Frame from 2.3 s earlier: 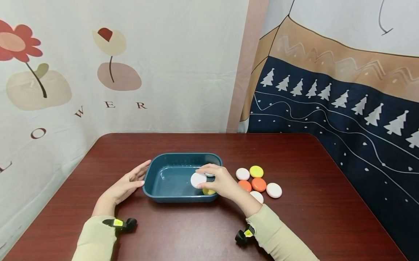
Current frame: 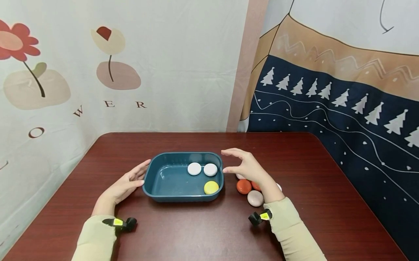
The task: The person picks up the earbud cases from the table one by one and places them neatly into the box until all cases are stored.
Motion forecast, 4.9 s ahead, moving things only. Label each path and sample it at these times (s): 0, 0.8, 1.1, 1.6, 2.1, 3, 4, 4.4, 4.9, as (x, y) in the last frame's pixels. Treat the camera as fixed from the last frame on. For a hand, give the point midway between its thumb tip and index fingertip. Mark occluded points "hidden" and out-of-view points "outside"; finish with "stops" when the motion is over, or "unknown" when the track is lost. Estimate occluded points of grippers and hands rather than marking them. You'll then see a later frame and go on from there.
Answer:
right hand: (217, 162) (232, 160) (238, 160) (244, 162) (248, 165) stops

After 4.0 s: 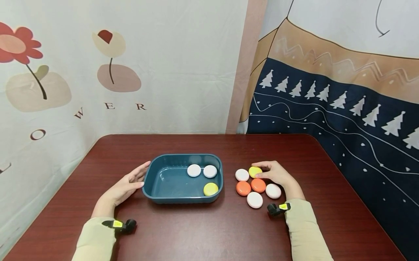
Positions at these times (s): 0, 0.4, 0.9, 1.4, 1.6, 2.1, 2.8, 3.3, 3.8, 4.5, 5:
yellow round earbud case: (255, 172) (255, 172) (255, 170) (253, 167) (252, 166) (248, 162) (240, 160) (232, 163) (225, 164) (212, 173) (208, 178)
right hand: (248, 171) (248, 171) (247, 168) (246, 165) (244, 163) (240, 160) (232, 158) (223, 160) (217, 163) (204, 172) (198, 178)

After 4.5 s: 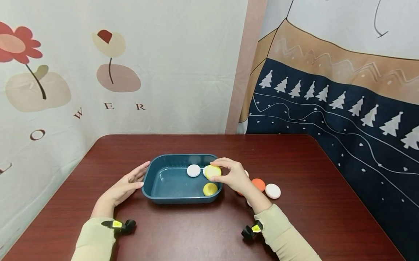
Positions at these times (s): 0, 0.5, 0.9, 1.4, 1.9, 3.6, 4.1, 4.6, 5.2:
yellow round earbud case: (212, 173) (207, 178) (203, 182) (198, 184) (196, 192) stops
right hand: (204, 172) (198, 178) (194, 182) (189, 184) (189, 183) (204, 173) (213, 168) (222, 164) (228, 166)

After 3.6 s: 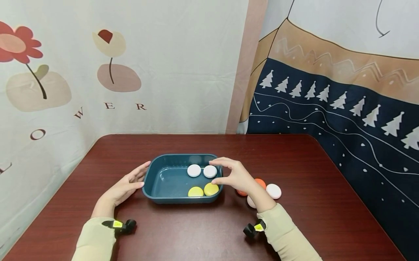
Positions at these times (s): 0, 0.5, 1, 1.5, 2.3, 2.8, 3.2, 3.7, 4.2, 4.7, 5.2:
right hand: (204, 173) (214, 168) (223, 164) (228, 166) (234, 171) (234, 173) (234, 174) (234, 174) (233, 173) (232, 170) (231, 167)

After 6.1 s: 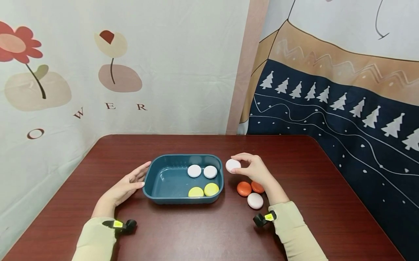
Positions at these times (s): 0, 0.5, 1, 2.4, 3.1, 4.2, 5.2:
white round earbud case: (233, 166) (226, 166) (220, 169) (205, 175) (201, 181) stops
right hand: (226, 164) (218, 165) (211, 167) (195, 174) (196, 173) (202, 169) (217, 170)

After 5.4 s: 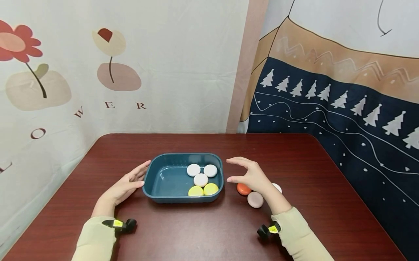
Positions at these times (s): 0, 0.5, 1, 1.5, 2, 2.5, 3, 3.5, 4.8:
right hand: (221, 170) (226, 174) (233, 180) (234, 182) (235, 184) (235, 186) (235, 187) (235, 187) (230, 180)

